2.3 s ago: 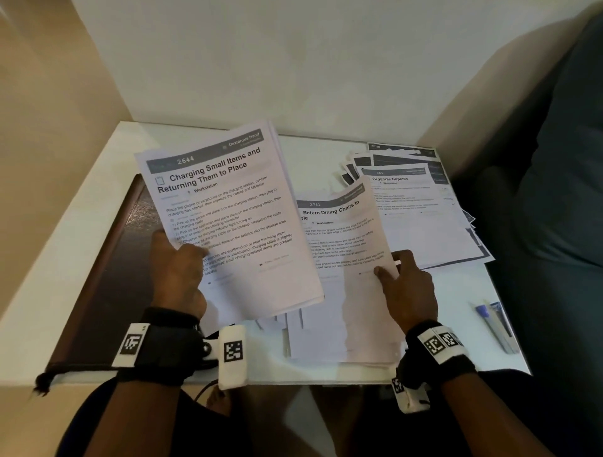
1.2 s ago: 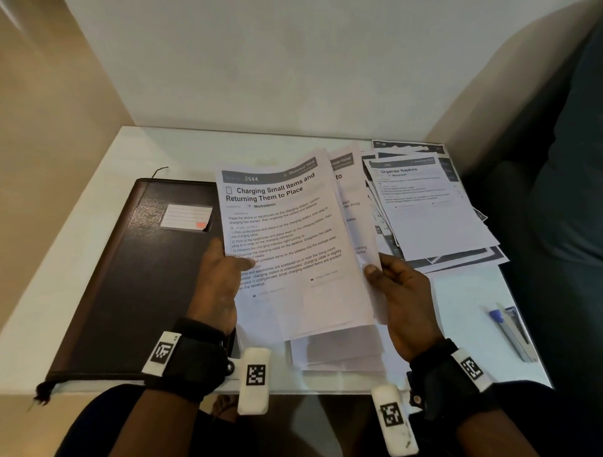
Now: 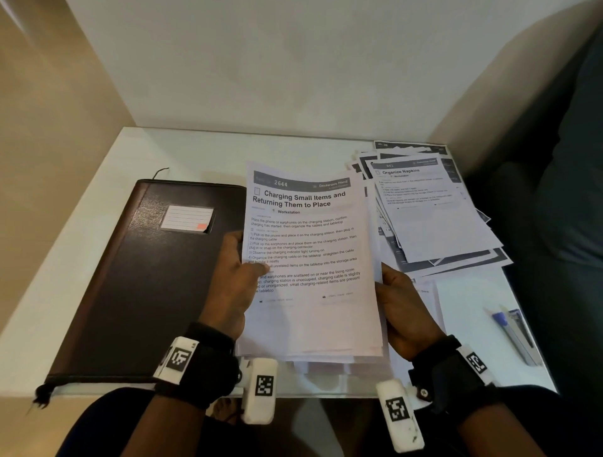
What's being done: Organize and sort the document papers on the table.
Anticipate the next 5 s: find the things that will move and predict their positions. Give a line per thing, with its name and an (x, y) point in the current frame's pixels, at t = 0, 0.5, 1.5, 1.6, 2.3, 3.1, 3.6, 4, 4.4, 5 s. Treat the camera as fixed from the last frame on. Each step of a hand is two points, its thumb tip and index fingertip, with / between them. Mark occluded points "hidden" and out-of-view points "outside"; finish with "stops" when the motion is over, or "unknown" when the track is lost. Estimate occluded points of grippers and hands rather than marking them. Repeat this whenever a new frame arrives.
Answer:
stack of printed papers: (311, 264) (316, 261) (318, 262) (318, 262) (313, 261) (313, 265) (315, 263) (314, 261) (313, 261) (283, 248)
left hand: (266, 264)/(258, 238) (260, 248)/(255, 210) (257, 246)/(259, 213) (258, 247)/(262, 218) (258, 244)/(258, 211) (260, 246)/(269, 231) (259, 244)/(263, 219) (259, 242)/(259, 211) (258, 243)/(258, 211) (224, 241)/(223, 222)
right hand: (357, 280)/(346, 263) (362, 284)/(349, 266) (362, 283)/(349, 267) (362, 284)/(349, 267) (361, 283)/(349, 267) (362, 285)/(347, 269) (361, 286)/(348, 269) (361, 286)/(347, 267) (360, 286)/(346, 267) (406, 261)/(404, 242)

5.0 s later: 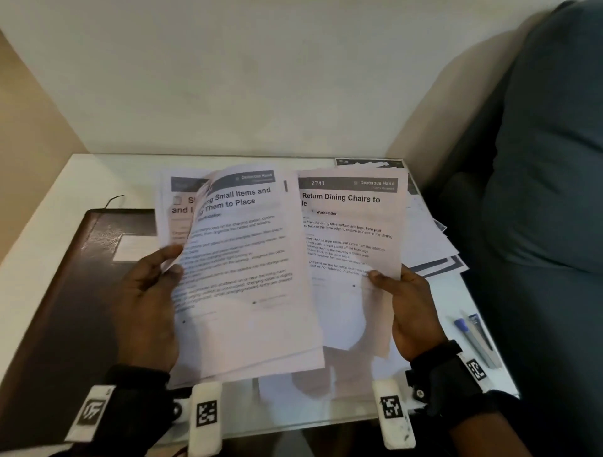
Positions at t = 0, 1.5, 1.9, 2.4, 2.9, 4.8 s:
stack of printed papers: (245, 273) (280, 243) (289, 236) (119, 212) (178, 268) (198, 353)
Mirror Cabinet sheet: hidden (292, 349) (292, 349) (292, 349) (298, 343) (268, 420)
left hand: (181, 271)/(179, 251) (240, 271)/(210, 230) (254, 270)/(238, 248) (102, 246)/(93, 238) (145, 295)/(143, 284) (190, 377)/(192, 355)
right hand: (368, 277)/(366, 258) (320, 296)/(325, 269) (313, 300)/(312, 280) (334, 286)/(358, 276) (342, 292)/(358, 282) (336, 304)/(352, 299)

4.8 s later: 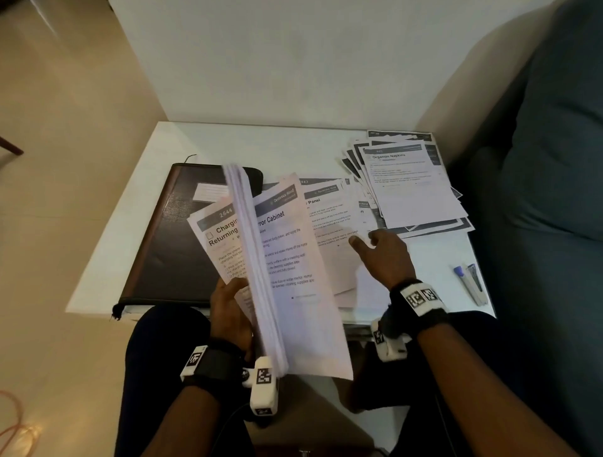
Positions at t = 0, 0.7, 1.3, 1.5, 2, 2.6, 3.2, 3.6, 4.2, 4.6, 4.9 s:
stack of printed papers: (250, 264) (247, 263) (248, 263) (250, 264) (258, 260) (293, 195) (322, 229) (294, 263) (270, 271) (272, 271) (279, 266)
Mirror Cabinet sheet: (297, 278) (288, 262) (275, 256) (273, 260) hidden hidden hidden hidden hidden hidden hidden
Door Panel sheet: (330, 237) (332, 243) (317, 257) (310, 275) (304, 255) hidden hidden hidden hidden hidden hidden
left hand: (245, 275)/(245, 267) (238, 277)/(244, 268) (241, 277)/(249, 267) (244, 274)/(248, 269) (244, 276)/(251, 261) (261, 229)/(254, 212) (283, 253)/(273, 227) (267, 274)/(259, 256) (246, 285)/(234, 266) (249, 284)/(236, 265) (256, 282)/(247, 263)
right hand: (349, 237)/(363, 239) (371, 248)/(375, 247) (365, 292)/(359, 285) (340, 308)/(336, 305) (331, 312)/(325, 304) (359, 250)/(355, 231) (351, 265)/(349, 240) (331, 247)/(323, 254) (354, 254)/(387, 236) (385, 240)/(383, 236) (382, 254)/(377, 245)

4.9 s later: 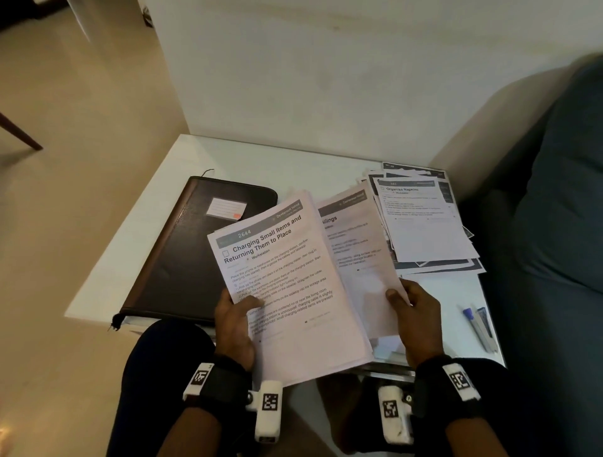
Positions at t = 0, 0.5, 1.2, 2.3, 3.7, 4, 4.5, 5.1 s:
stack of printed papers: (287, 290) (298, 289) (341, 246) (272, 264) (270, 280) (266, 278) (275, 278) (280, 292)
Wipe Railings sheet: (358, 262) (339, 263) hidden hidden hidden hidden hidden hidden
Mirror Cleaning sheet: (323, 211) (323, 211) (323, 211) (323, 211) (378, 242) (330, 258) (327, 261) (337, 279)
left hand: (263, 305)/(255, 285) (268, 306)/(263, 285) (300, 260)/(294, 234) (246, 275)/(240, 265) (244, 294)/(238, 282) (249, 291)/(252, 283) (245, 292)/(246, 281) (248, 302)/(245, 290)
right hand: (394, 289)/(390, 280) (366, 307)/(361, 298) (372, 277)/(371, 257) (366, 263)/(350, 272) (424, 277)/(419, 269) (374, 293)/(369, 285) (335, 307)/(328, 302) (324, 314)/(324, 316)

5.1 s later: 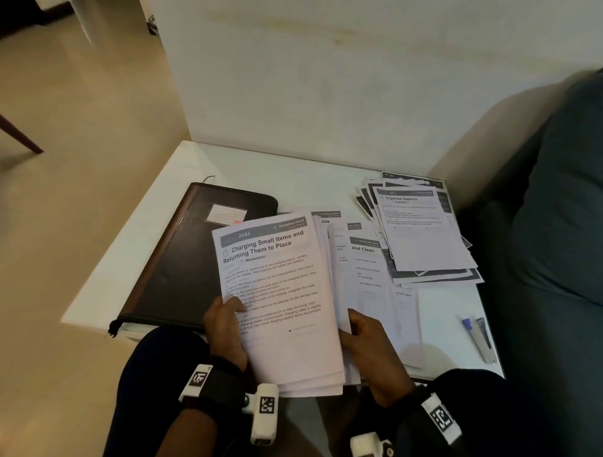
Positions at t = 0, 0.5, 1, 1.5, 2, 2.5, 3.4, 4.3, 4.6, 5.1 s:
stack of printed papers: (281, 300) (303, 309) (307, 304) (307, 309) (289, 318) (308, 309) (352, 240) (265, 305) (246, 314) (254, 311)
Mirror Cleaning sheet: (337, 287) (359, 301) (368, 286) (375, 286) (345, 291) (310, 309) (352, 243) (264, 305) (246, 314) (254, 311)
Wipe the Coffee Table sheet: (334, 231) (334, 231) (334, 231) (334, 231) (334, 231) (334, 231) hidden (322, 258) (319, 262) (391, 239)
left hand: (248, 309)/(245, 297) (264, 311)/(262, 301) (272, 311)/(269, 295) (273, 313)/(271, 296) (278, 309)/(270, 294) (276, 307)/(273, 292) (308, 262)/(303, 232) (240, 328)/(238, 316) (242, 326)/(243, 325) (242, 326)/(240, 323)
right hand: (325, 323)/(324, 325) (345, 316)/(340, 307) (398, 300)/(388, 285) (397, 279)/(390, 284) (387, 281)/(380, 280) (341, 299)/(339, 295) (372, 275)/(381, 250) (329, 281)/(365, 271) (332, 293)/(364, 275) (427, 257)/(440, 249)

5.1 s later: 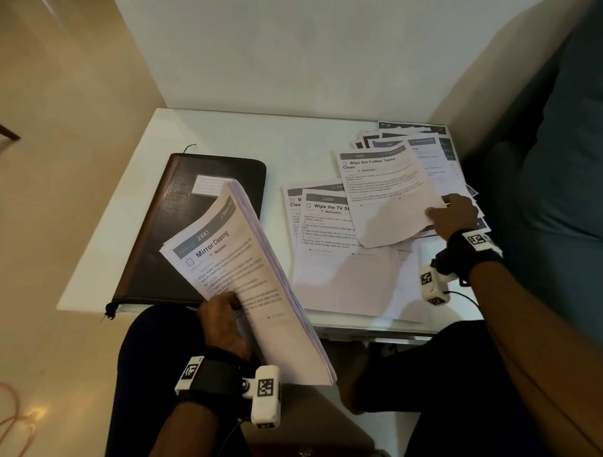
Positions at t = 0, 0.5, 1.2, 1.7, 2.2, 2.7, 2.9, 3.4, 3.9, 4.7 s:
stack of printed papers: (250, 283) (256, 281) (257, 280) (260, 277) (259, 270) (258, 271) (257, 270) (257, 273) (256, 268) (260, 267)
Mirror Cleaning sheet: (250, 283) (256, 281) (257, 280) (260, 277) (259, 270) (258, 271) (257, 270) (257, 273) (256, 268) (260, 267)
Wipe the TV Stand sheet: (341, 253) (346, 245) (353, 231) (351, 225) (349, 237) (350, 236) (350, 234) (351, 189) (348, 221) (363, 192)
Bathroom Cleaning sheet: (294, 217) (294, 217) (294, 217) (317, 243) (304, 232) (307, 236) (308, 232) (348, 194) hidden hidden
Placemat sheet: hidden hidden hidden hidden hidden hidden hidden (325, 241) (311, 231) (355, 202)
right hand: (429, 210)/(443, 201) (301, 290)/(315, 250) (379, 244)/(377, 218) (333, 275)/(341, 261) (321, 283)/(329, 274) (311, 292)/(329, 277) (329, 270)/(335, 264) (364, 192)/(373, 176) (306, 283)/(315, 245) (375, 221)/(380, 183)

